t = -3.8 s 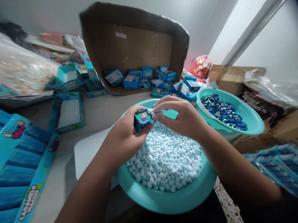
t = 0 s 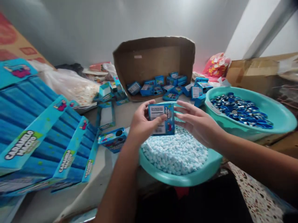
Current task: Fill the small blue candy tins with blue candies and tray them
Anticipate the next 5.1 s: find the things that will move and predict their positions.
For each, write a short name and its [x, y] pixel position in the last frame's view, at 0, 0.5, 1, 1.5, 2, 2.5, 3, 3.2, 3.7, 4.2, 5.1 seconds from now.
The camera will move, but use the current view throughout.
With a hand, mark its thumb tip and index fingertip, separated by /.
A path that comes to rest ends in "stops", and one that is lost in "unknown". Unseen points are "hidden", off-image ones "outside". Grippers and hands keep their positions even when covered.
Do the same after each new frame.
small blue candy tin: [161, 118] [159, 117] [158, 116] [157, 117] [157, 116] [161, 120] [163, 125] [163, 125] [160, 123] [156, 117] [155, 117]
left hand: [166, 115]/[154, 101] [166, 121]/[178, 116] [161, 120]/[161, 109] [164, 120]/[160, 111] [161, 119]/[158, 110] [163, 124]/[161, 118] [168, 130]/[170, 119] [168, 130]/[170, 117] [166, 128]/[166, 117] [162, 120]/[154, 113] [157, 121]/[153, 114]

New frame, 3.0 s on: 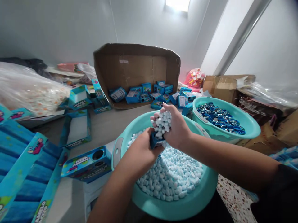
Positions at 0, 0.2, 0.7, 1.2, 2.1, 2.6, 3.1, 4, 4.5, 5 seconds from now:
small blue candy tin: [157, 139] [157, 140] [154, 137] [148, 130] [147, 129] [154, 136] [152, 138] [152, 136] [146, 131] [145, 134]
left hand: [163, 145]/[164, 132] [163, 144]/[164, 130] [161, 142]/[160, 129] [155, 134]/[146, 125] [149, 134]/[144, 126] [158, 140]/[157, 132] [158, 140]/[158, 128] [159, 138]/[157, 128] [155, 133]/[147, 124] [157, 134]/[150, 127]
right hand: [162, 103]/[163, 111] [162, 104]/[162, 110] [159, 101]/[157, 113] [160, 127]/[157, 134] [155, 134]/[147, 143] [162, 101]/[158, 105] [157, 96]/[153, 105] [156, 96]/[155, 112] [155, 118]/[160, 126] [148, 124]/[150, 132]

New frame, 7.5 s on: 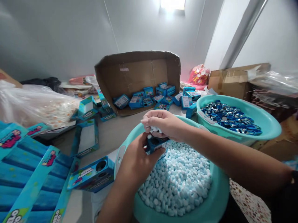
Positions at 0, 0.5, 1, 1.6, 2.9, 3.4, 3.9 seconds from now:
small blue candy tin: [157, 145] [158, 146] [157, 146] [156, 144] [149, 144] [149, 137] [153, 134]
left hand: [163, 147]/[160, 137] [164, 148]/[159, 139] [164, 149]/[159, 139] [163, 146]/[159, 134] [155, 141]/[152, 131] [155, 136]/[138, 119] outside
right hand: [139, 124]/[145, 126] [143, 110]/[149, 117] [146, 113]/[152, 120] [149, 108]/[152, 124] [143, 137]/[142, 138] [153, 145]/[145, 127] [154, 139]/[151, 127]

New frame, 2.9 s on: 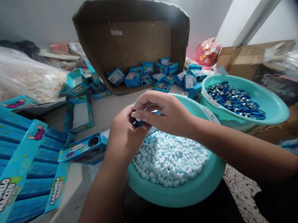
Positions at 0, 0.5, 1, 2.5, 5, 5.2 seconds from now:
small blue candy tin: [145, 122] [146, 115] [151, 113] [157, 115] [151, 115] [152, 116]
left hand: [152, 119]/[149, 109] [152, 114]/[133, 94] unknown
right hand: [138, 113]/[137, 115] [150, 123]/[141, 104] [152, 118]/[149, 105] [156, 112]/[154, 109] [157, 116]/[152, 112] [157, 117]/[152, 111]

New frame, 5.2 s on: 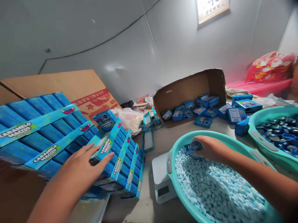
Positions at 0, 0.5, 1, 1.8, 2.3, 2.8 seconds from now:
small blue candy tin: [105, 120] [105, 120] [105, 120] [105, 120] [134, 134] [157, 145]
mostly empty blue display tray: [102, 144] [93, 150] [94, 149] [94, 149] [132, 160] [154, 166]
left hand: [111, 152]/[102, 146] [99, 160]/[92, 156] [180, 179]/[181, 167] unknown
right hand: [197, 151]/[193, 145] [198, 152]/[193, 145] [196, 150]/[192, 142] [192, 147]/[189, 142] stops

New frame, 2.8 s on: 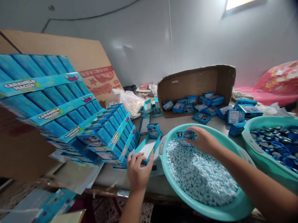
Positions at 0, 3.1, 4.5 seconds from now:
small blue candy tin: [154, 130] [154, 119] [154, 119]
mostly empty blue display tray: [147, 147] [158, 128] [158, 128]
blue display tray full of tins: [106, 129] [88, 182] [135, 150]
left hand: [151, 154]/[147, 160] [108, 202]/[99, 196] [140, 164]/[117, 165]

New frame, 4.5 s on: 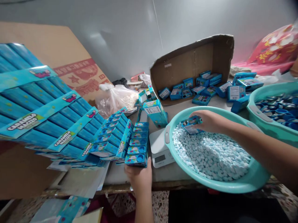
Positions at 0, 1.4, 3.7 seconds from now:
small blue candy tin: [153, 108] hidden [132, 118]
mostly empty blue display tray: [158, 118] [155, 118] [132, 137]
left hand: [147, 157]/[123, 163] [152, 117]/[148, 113] [129, 119]/[131, 109]

